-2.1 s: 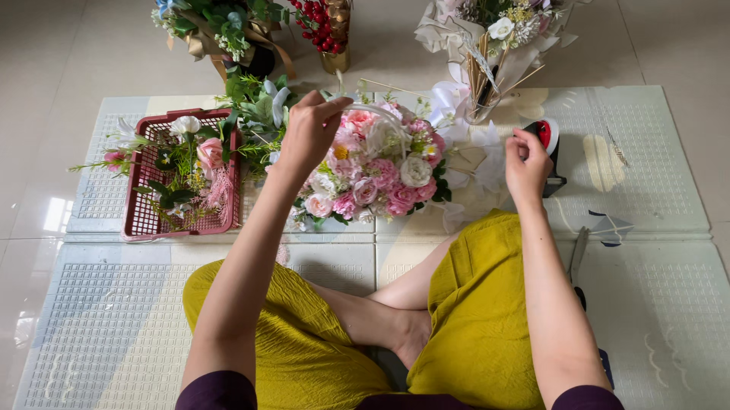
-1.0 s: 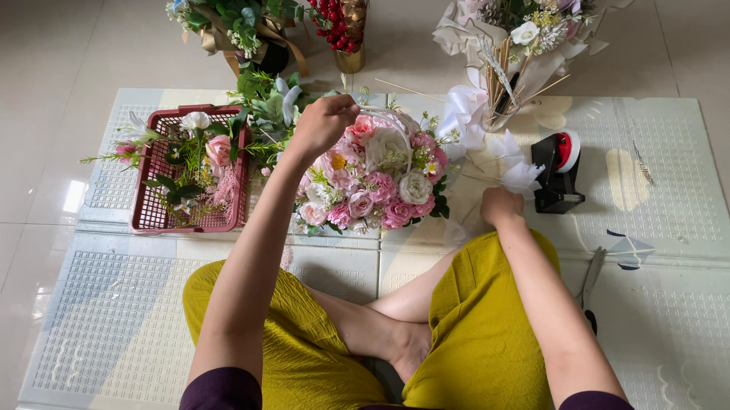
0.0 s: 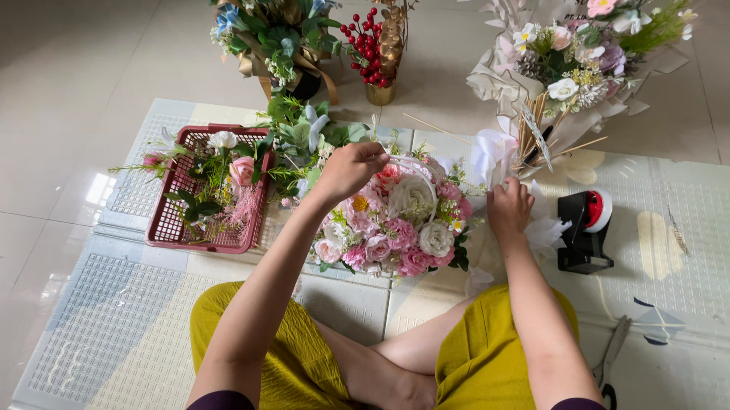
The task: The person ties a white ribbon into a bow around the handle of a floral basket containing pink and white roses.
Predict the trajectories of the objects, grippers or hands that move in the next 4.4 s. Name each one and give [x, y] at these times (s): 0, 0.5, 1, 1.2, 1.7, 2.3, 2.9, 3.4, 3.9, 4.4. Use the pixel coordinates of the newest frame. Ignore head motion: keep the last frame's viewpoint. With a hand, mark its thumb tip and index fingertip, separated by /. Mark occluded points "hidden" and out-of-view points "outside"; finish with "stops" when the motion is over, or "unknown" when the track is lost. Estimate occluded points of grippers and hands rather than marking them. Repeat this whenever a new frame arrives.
white satin ribbon: [493, 154] [502, 206] [510, 250] [504, 204] [488, 179] [538, 135] [464, 177] [467, 169] [466, 175] [433, 181]
basket of pink and white roses: [390, 213] [387, 218] [379, 230] [381, 236] [388, 226] [414, 233] [424, 241] [431, 231] [423, 230] [411, 237]
left hand: [385, 159]/[387, 167] [380, 155]/[381, 164] [376, 169]/[374, 172] [382, 184]/[381, 166] [386, 166]/[385, 172] [420, 158]/[405, 154] [436, 148]/[457, 161] [415, 188]/[403, 157] [415, 179]/[417, 169] [403, 188]/[405, 185]
right hand: [489, 196]/[497, 197] [513, 211]/[513, 214] [517, 228]/[500, 216] [509, 189]/[494, 163] [504, 164]/[496, 148] [611, 167]/[599, 141] [457, 191]/[460, 174] [486, 177]/[481, 173] [480, 194]/[472, 187] [454, 207]/[433, 180]

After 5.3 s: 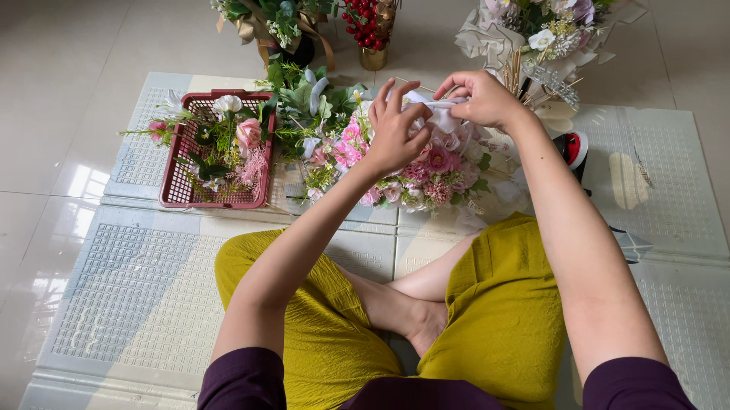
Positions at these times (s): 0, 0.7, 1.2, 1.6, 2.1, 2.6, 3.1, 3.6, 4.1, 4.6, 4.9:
white satin ribbon: [433, 108] [439, 91] [454, 87] [444, 110] [435, 107] [452, 103] [431, 89] [425, 103] [440, 107] [443, 105] [443, 111]
left hand: [429, 127]/[427, 124] [353, 99]/[372, 93] [359, 140]/[364, 131] [366, 178]/[386, 171] [401, 160]/[399, 146] [420, 114]/[417, 104] [403, 114]/[404, 97] [397, 145]/[378, 122] [402, 140]/[366, 148] [397, 143]/[382, 139] [415, 143]/[411, 140]
right hand: [453, 114]/[436, 100] [477, 58]/[484, 46] [569, 23]/[579, 6] [524, 178]/[505, 161] [445, 128]/[458, 122] [486, 110]/[485, 103] [459, 86]/[459, 74] [470, 97]/[465, 84] [463, 134]/[469, 113] [468, 156]/[466, 124] [467, 119]/[456, 129]

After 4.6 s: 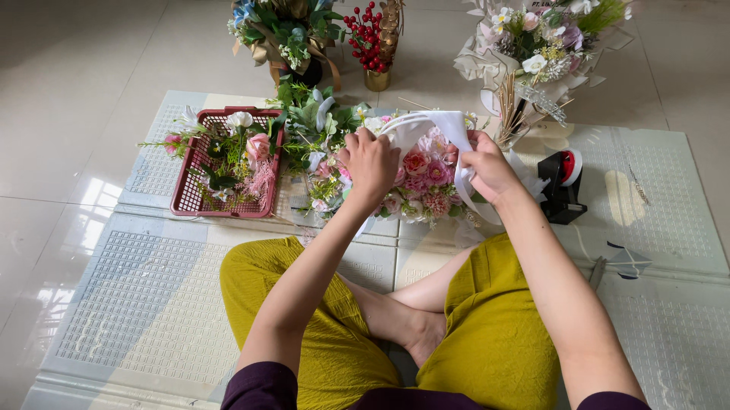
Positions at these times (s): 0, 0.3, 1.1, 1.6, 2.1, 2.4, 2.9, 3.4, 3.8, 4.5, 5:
white satin ribbon: [439, 121] [438, 126] [441, 95] [437, 92] [429, 103] [422, 107] [427, 94] [430, 87] [424, 97] [433, 83] [427, 90]
left hand: [396, 156]/[383, 152] [413, 155]/[409, 152] [427, 87]/[433, 86] [429, 91]/[427, 78] [427, 91]/[426, 78] [423, 90]/[418, 77] [419, 96]/[415, 69] [426, 92]/[425, 82] [412, 81]/[414, 77] [431, 87]/[426, 90] [433, 100]/[414, 53]
right hand: [462, 168]/[460, 138] [460, 132]/[451, 142] [468, 93]/[467, 85] [468, 90]/[464, 84] [473, 130]/[452, 145] [454, 137]/[460, 129] [440, 80]/[440, 77] [437, 78]/[440, 71] [445, 73]/[441, 64] [432, 83]/[452, 78] [429, 92]/[434, 83]

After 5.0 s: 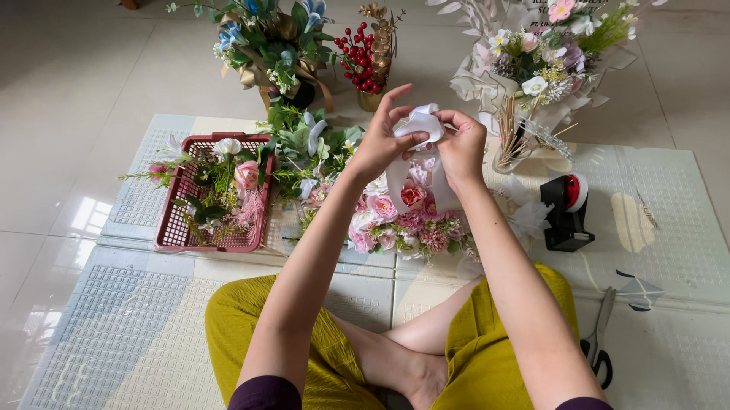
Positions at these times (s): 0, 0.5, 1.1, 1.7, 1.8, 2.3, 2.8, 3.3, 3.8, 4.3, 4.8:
white satin ribbon: [422, 125] [423, 129] [424, 124] [427, 124] [426, 124] [421, 135] [423, 143] [419, 140] [422, 132] [427, 149] [423, 144]
left hand: [429, 136]/[408, 86] [429, 139]/[418, 118] [429, 135]/[422, 126] [410, 112]/[416, 122] [410, 116]/[415, 123] [408, 118]/[413, 125] [409, 113]/[409, 121] [416, 114]/[417, 120] [414, 112]/[415, 119] [424, 114]/[426, 119] [414, 109]/[417, 115]
right hand: [425, 126]/[429, 117] [424, 136]/[430, 117] [430, 123]/[434, 122] [450, 112]/[451, 120] [451, 110]/[452, 121] [440, 124]/[442, 120] [427, 155]/[419, 137] [432, 137]/[422, 136] [433, 143]/[441, 119] [433, 147]/[432, 117] [430, 159]/[429, 158]

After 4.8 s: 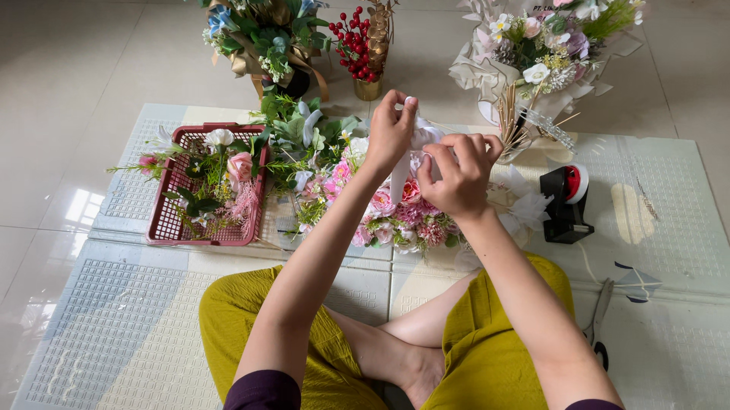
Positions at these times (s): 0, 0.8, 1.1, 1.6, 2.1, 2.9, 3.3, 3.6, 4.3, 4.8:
white satin ribbon: [421, 137] [415, 136] [415, 151] [421, 159] [421, 155] [421, 141] [413, 146] [412, 147] [420, 147] [418, 146]
left hand: [412, 99]/[415, 106] [394, 100]/[399, 109] [390, 100]/[395, 107] [380, 104]/[381, 109] [416, 156]/[397, 113] [388, 150]/[396, 149] [403, 193]/[393, 189] [410, 188]/[392, 174] [419, 160]/[419, 156] [416, 164]/[412, 154]
right hand: [427, 153]/[427, 152] [438, 142]/[431, 144] [448, 174]/[443, 175] [452, 183]/[449, 188] [459, 176]/[465, 155] [485, 100]/[491, 93] [466, 113]/[471, 85] [476, 173]/[509, 141] [433, 191]/[423, 198] [445, 161]/[448, 158]

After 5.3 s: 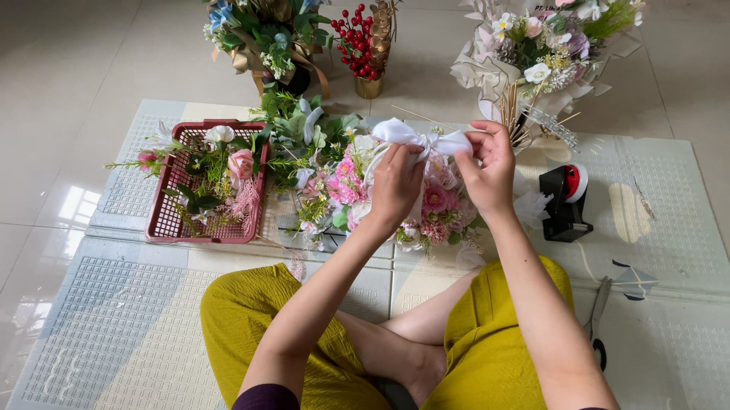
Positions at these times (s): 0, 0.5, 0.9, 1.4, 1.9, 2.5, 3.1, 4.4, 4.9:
white satin ribbon: [427, 142] [428, 139] [427, 138] [428, 136] [432, 129] [428, 136] [430, 142] [423, 128] [432, 132]
left hand: [420, 164]/[420, 152] [411, 168]/[416, 159] [385, 130]/[359, 127] [401, 128]/[394, 130] [383, 115]/[387, 116] [368, 126]/[364, 104] [424, 160]/[420, 151] [400, 160]/[407, 129] [425, 153]/[422, 129]
right hand: [457, 150]/[476, 125] [463, 119]/[466, 115] [464, 120]/[462, 111] [458, 112]/[465, 121] [468, 109]/[473, 115] [465, 113]/[473, 116] [460, 104]/[465, 109] [432, 116]/[430, 127] [463, 108]/[456, 111]

